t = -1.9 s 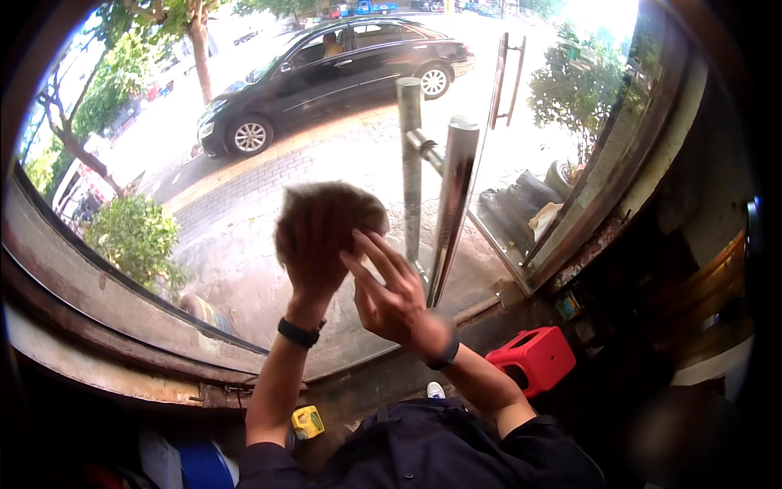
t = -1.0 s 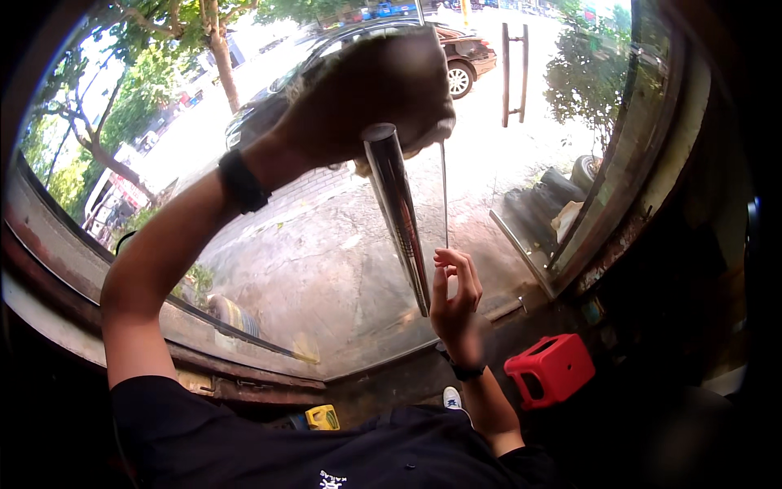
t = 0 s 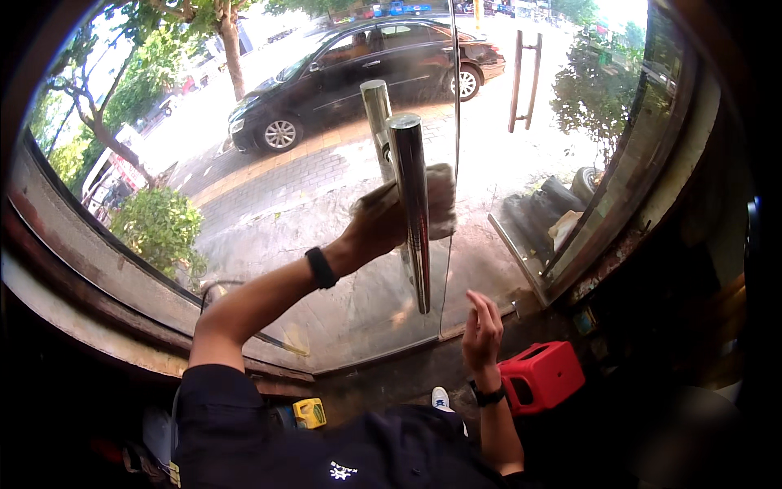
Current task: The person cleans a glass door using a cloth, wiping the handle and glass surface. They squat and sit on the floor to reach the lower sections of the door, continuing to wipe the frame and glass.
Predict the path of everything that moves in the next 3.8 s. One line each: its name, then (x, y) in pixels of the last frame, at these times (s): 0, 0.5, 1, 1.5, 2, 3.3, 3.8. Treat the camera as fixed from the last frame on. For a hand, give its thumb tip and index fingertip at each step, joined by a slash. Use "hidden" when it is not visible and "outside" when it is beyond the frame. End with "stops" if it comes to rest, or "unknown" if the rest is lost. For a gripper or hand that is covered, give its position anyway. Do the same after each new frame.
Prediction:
frayed beige cleaning rag: (422, 202) (426, 188) (425, 61) (428, 239) (427, 215) (366, 201) (350, 223)
left hand: (426, 226)/(448, 202) (384, 244)/(410, 215) (318, 343)/(323, 321) (382, 302)/(390, 276) (398, 269)/(406, 259) (349, 191)/(342, 179) (380, 262)/(391, 274)
right hand: (483, 324)/(479, 309) (424, 253)/(430, 223) (427, 101)/(416, 85) (428, 271)/(420, 265) (424, 249)/(411, 241) (374, 228)/(386, 200) (382, 237)/(383, 206)

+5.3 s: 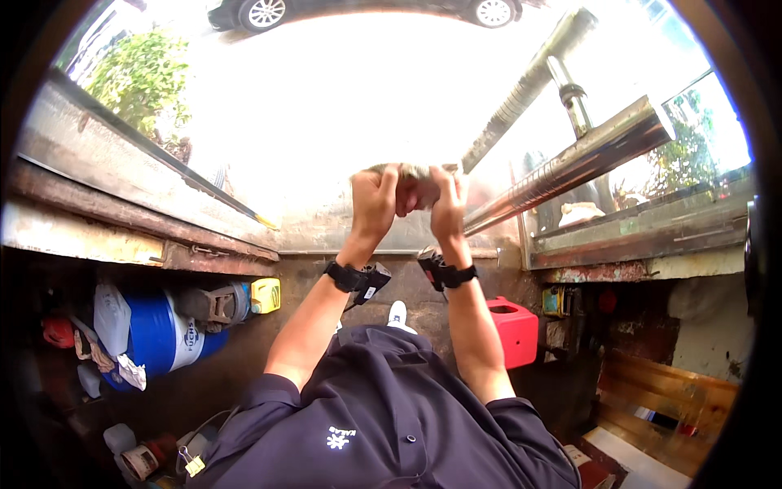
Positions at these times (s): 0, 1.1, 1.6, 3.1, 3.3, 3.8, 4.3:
frayed beige cleaning rag: (411, 180) (192, 32) (260, 177) (148, 156) hidden (184, 200) (189, 169)
left hand: (401, 168)/(416, 198) outside/(145, 17) (252, 184)/(271, 187) (206, 147)/(162, 149) (118, 83)/(64, 90) (249, 189)/(227, 189) (231, 174)/(191, 160)
right hand: (443, 173)/(423, 184) outside (272, 164)/(274, 170) (180, 188)/(147, 175) unknown

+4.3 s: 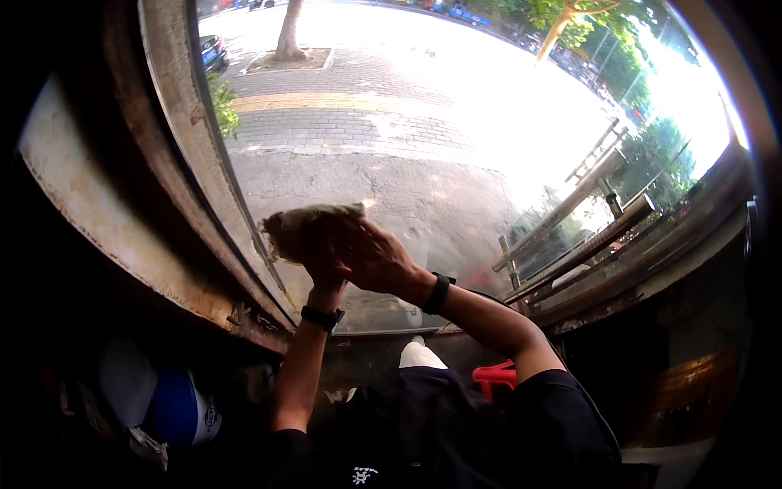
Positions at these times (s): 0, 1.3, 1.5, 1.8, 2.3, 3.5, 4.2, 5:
frayed beige cleaning rag: (312, 227) (522, 213) (525, 240) (526, 253) (422, 254) (287, 269) (503, 268) (291, 274)
left hand: (354, 243)/(316, 219) (527, 248)/(544, 235) (522, 236)/(540, 245) (526, 267)/(527, 257) (424, 262)/(444, 259) (358, 277)/(347, 258) (509, 284)/(521, 268) (298, 296)/(325, 288)
right hand: (347, 285)/(336, 248) (549, 287)/(568, 271) (530, 300)/(545, 281) (518, 291)/(535, 271) (521, 299)/(530, 291) (326, 323)/(313, 294) (511, 355)/(517, 338) (481, 370)/(477, 359)

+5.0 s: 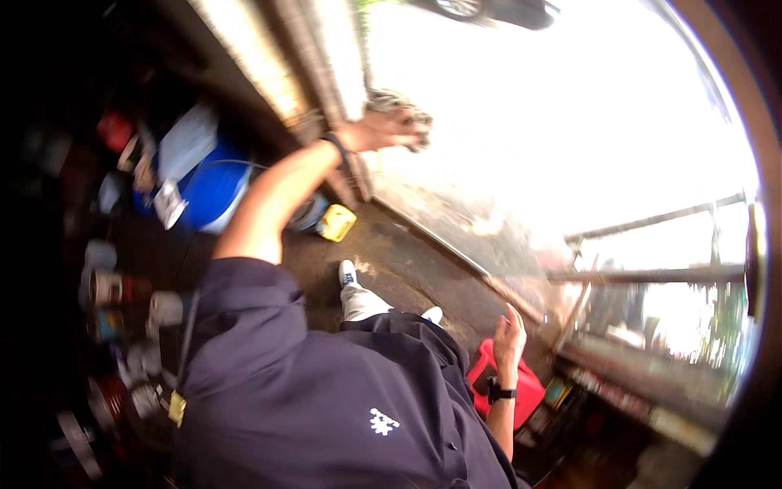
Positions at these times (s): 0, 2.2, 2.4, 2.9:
frayed beige cleaning rag: (400, 117) (187, 188) stops
off-white cloth: (167, 204) (154, 224) (186, 209) (307, 138)
left hand: (398, 143)/(425, 147) (212, 265)/(217, 251) (235, 250)/(240, 235) (344, 168)/(342, 149)
right hand: (511, 334)/(516, 322) (222, 237)/(223, 219) (253, 243)/(262, 231) (380, 180)/(389, 156)

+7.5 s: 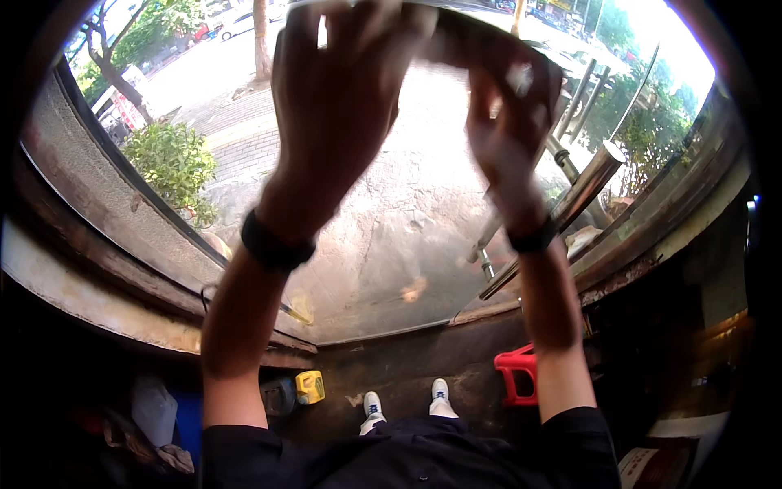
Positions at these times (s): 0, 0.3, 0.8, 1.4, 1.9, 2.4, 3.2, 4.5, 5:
off-white cloth: (458, 39) (418, 249) (501, 60) (581, 100) (589, 133) (590, 134) (544, 188) hidden (492, 217)
left hand: (393, 61)/(413, 43) (404, 275)/(407, 270) (459, 93)/(466, 79) (541, 154)/(578, 127) (564, 140)/(580, 123) (563, 150)/(601, 138) (519, 214)/(541, 188) (545, 24)/outside (474, 240)/(488, 224)
right hand: (474, 74)/(471, 56) (439, 280)/(426, 268) (494, 96)/(492, 84) (603, 121)/(590, 111) (584, 166)/(590, 151) (572, 155)/(579, 140) (540, 218)/(543, 193) (579, 22)/outside (496, 237)/(489, 229)

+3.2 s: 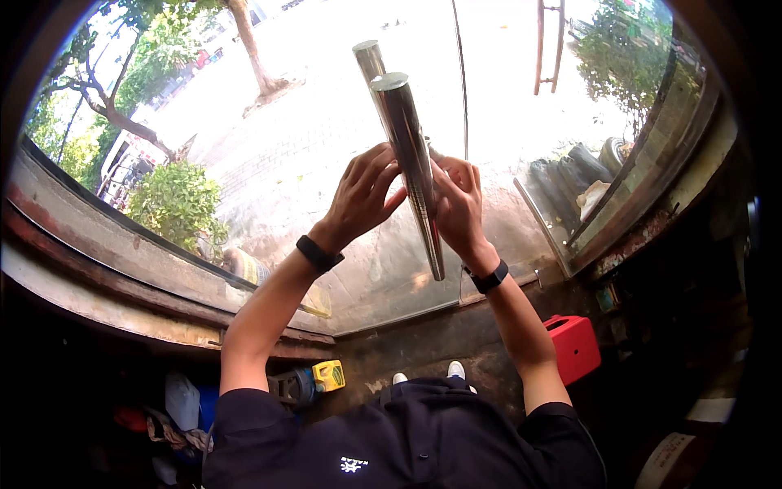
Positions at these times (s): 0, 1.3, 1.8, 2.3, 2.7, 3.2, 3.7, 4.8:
off-white cloth: (431, 161) hidden (392, 205) (355, 247) (353, 248) (351, 250) (265, 222) (323, 282)
left hand: (411, 196)/(412, 165) (227, 60)/(197, 16) (383, 231)/(384, 214) (352, 267)/(356, 258) (152, 120)/(130, 109) (345, 272)/(345, 269) (258, 237)/(258, 230) (324, 299)/(324, 289)
right hand: (445, 193)/(432, 167) (260, 19)/(202, 23) (405, 224)/(389, 218) (384, 264)/(369, 263) (167, 109)/(128, 123) (377, 269)/(358, 264) (301, 228)/(282, 221) (354, 291)/(335, 290)

